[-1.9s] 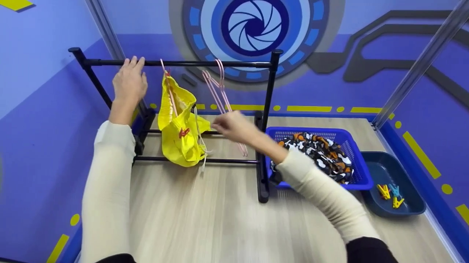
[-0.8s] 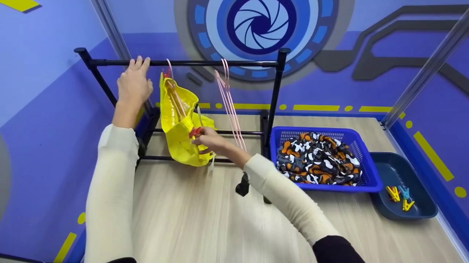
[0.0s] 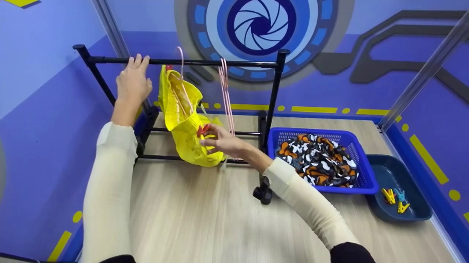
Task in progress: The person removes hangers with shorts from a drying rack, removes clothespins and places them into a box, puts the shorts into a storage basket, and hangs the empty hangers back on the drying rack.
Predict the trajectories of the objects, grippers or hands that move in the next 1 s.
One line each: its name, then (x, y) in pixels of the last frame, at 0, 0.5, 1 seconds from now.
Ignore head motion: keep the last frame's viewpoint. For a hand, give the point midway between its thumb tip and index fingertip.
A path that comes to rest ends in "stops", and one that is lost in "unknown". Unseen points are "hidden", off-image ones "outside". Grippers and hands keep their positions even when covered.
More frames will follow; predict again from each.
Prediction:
yellow shorts: (187, 124) (194, 132) (210, 147)
pink hanger: (182, 91) (186, 100) (195, 117)
red clothespin: (203, 131) (219, 139) (248, 145)
red clothespin: (169, 69) (162, 74) (160, 95)
left hand: (153, 70) (146, 77) (162, 108)
right hand: (203, 141) (220, 151) (249, 156)

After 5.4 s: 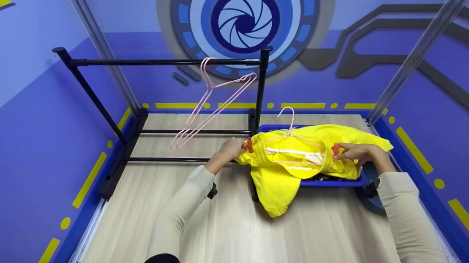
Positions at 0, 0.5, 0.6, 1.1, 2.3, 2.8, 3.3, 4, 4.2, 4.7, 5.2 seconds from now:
pink hanger: (291, 141) (290, 141) (289, 140) (286, 140) (287, 140) (287, 140) (286, 140) (291, 141) (295, 141) (301, 145) (298, 146)
red clothespin: (336, 150) (335, 147) (334, 147) (335, 139) hidden hidden (378, 181) stops
right hand: (336, 154) (334, 146) (333, 145) (336, 134) unknown

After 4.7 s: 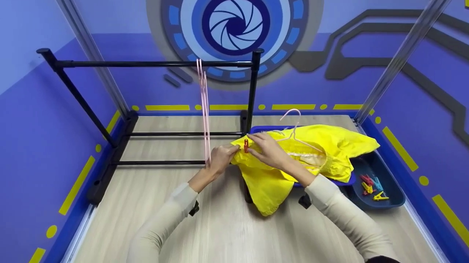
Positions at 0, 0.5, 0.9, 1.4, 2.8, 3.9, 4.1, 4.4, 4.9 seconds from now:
red clothespin: (246, 146) (245, 150) (245, 150) (245, 151) (347, 119) hidden hidden (358, 186) (358, 186)
right hand: (250, 146) (246, 154) (247, 154) (247, 154) (344, 122) (360, 180) (358, 177) (363, 158) (327, 147)

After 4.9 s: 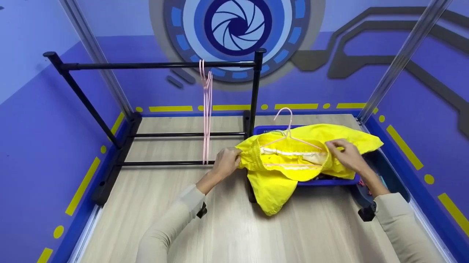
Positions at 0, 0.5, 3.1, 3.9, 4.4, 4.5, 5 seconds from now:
pink hanger: (289, 145) (289, 146) (299, 128) (296, 98) (299, 109) (300, 112) (316, 135)
left hand: (243, 158) (258, 149) (256, 147) (263, 131) (263, 135) (263, 135) (266, 135)
right hand: (331, 146) (325, 154) (343, 133) (321, 144) (318, 148) (326, 137) (330, 131)

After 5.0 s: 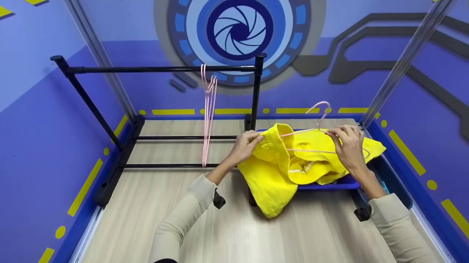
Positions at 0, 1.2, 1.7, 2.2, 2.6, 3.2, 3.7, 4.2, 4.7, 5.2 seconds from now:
pink hanger: (317, 139) (331, 138) (311, 140) (288, 150) (261, 144) (223, 121) (204, 119) (196, 118) (209, 111) (194, 111)
left hand: (267, 139) (275, 164) (251, 156) (188, 80) (145, 73) (142, 77) stops
right hand: (331, 135) (336, 137) (317, 138) (294, 144) (263, 137) (225, 122) (207, 126) (202, 126) (212, 111) (198, 114)

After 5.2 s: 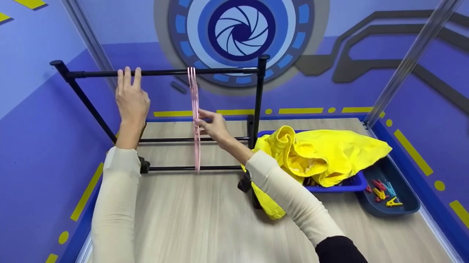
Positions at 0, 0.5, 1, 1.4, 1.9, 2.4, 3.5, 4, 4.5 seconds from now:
yellow shorts: (301, 160) (301, 160) (301, 160) (301, 162) (302, 147) (311, 130) (316, 99) (310, 141) (306, 152)
pink hanger: (197, 118) (207, 119) stops
left hand: (142, 81) (147, 84) (237, 123) (276, 154) (271, 132) (278, 110) (288, 92) (280, 126) (287, 135)
right hand: (200, 117) (238, 149) (307, 158) (316, 162) (342, 117) (364, 99) (358, 71) (343, 127) unknown

